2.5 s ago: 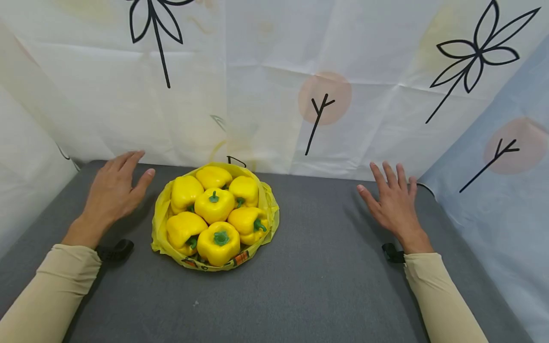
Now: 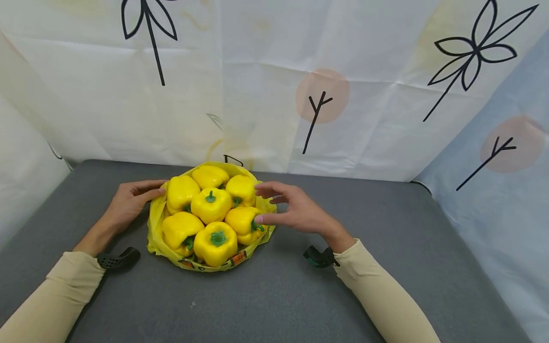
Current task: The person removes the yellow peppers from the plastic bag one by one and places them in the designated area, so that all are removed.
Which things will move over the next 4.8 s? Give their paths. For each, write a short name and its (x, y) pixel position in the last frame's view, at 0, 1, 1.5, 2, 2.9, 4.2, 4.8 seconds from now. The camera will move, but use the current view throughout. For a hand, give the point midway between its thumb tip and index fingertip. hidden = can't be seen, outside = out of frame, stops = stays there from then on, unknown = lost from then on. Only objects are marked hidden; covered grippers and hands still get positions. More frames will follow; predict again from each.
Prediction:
yellow bell pepper: (244, 224) (244, 224) (244, 225) (244, 225) (246, 226) (260, 197) (285, 179)
right hand: (255, 205) (241, 220) (240, 220) (238, 223) (240, 224) (258, 195) (284, 175)

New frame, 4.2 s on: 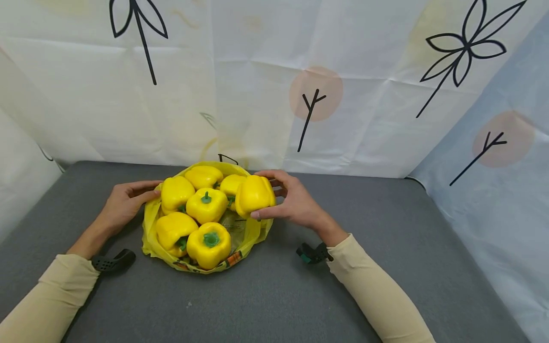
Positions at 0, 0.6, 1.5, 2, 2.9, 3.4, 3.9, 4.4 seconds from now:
yellow bell pepper: (255, 196) (280, 177) (292, 178) (292, 182) (289, 185) (287, 184) stops
right hand: (253, 194) (279, 174) (291, 174) (291, 177) (289, 179) stops

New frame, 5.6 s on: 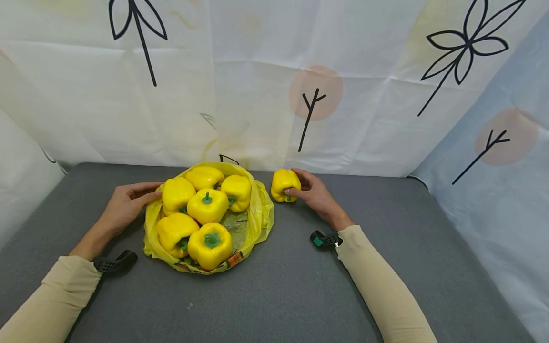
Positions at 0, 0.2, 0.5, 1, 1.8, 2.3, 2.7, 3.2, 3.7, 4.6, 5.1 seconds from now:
right hand: (286, 180) (286, 180) (286, 180) (286, 180) (287, 180) (291, 175) (294, 169) (292, 166) (284, 167) (264, 183) (252, 194)

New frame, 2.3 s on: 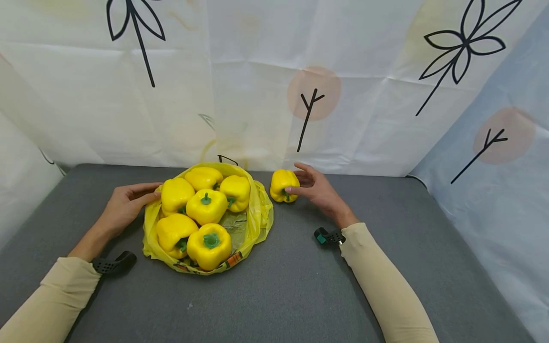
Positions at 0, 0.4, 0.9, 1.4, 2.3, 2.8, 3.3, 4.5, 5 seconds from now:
right hand: (289, 176) (293, 170) (291, 166) (283, 168) (263, 183) (251, 194) (240, 208) (219, 236) (212, 242)

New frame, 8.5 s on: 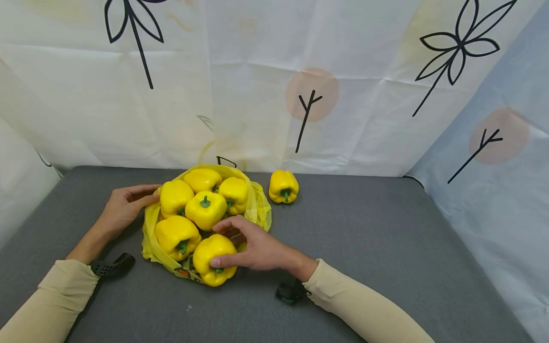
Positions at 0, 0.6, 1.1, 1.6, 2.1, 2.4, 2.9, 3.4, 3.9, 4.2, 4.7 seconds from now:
yellow bell pepper: (215, 260) (217, 259) (217, 259) (217, 256) (221, 248) (224, 244) (244, 230) (271, 210) (291, 191) (301, 182) (316, 174)
right hand: (212, 246) (214, 249) (214, 249) (214, 248) (218, 240) (220, 237) (242, 223) (270, 203) (292, 184) (302, 176) (319, 166)

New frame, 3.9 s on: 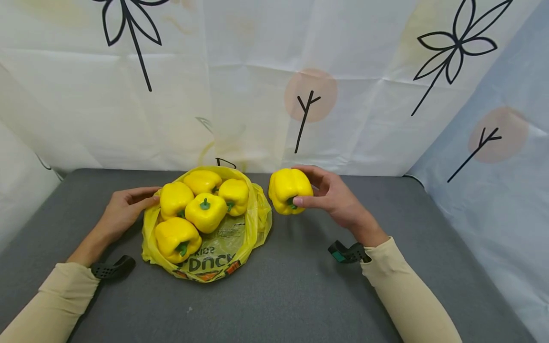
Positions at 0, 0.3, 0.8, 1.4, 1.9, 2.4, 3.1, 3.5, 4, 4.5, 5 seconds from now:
yellow bell pepper: (290, 191) (301, 183) (315, 174) (318, 175) (314, 183) (312, 186) stops
right hand: (292, 185) (302, 177) (318, 166) (321, 169) (317, 177) (315, 181) (313, 180) unknown

